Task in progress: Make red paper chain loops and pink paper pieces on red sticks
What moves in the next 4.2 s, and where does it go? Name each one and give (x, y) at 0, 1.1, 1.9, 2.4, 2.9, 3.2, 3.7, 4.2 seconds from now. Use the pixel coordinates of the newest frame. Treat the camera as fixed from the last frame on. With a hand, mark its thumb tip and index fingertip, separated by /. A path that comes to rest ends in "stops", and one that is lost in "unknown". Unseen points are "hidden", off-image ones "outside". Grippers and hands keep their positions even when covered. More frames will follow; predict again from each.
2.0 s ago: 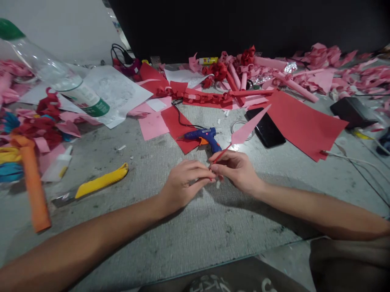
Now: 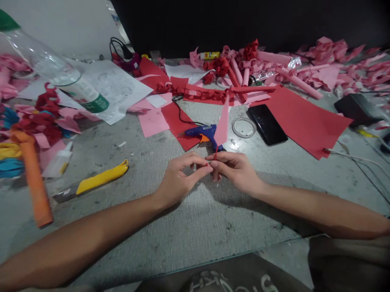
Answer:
pink paper blade on a red stick: (222, 131) (229, 130) (260, 125) (262, 125) (268, 104) outside (353, 227) (342, 245)
red paper chain: (210, 94) (210, 94) (210, 95) (209, 96) (210, 88) (264, 107) (242, 152) (242, 159)
left hand: (212, 168)/(210, 170) (214, 176)/(217, 172) (171, 78)/(167, 72) (165, 81)/(160, 81) (206, 11)/(208, 16) (279, 121)/(280, 116) (243, 226)/(239, 205) (245, 232)/(240, 213)
right hand: (210, 162)/(205, 164) (214, 159)/(215, 168) (230, 132)/(228, 135) (232, 132)/(228, 137) (263, 111)/(253, 120) (360, 120)/(336, 118) (303, 227)/(290, 230) (286, 238)/(271, 233)

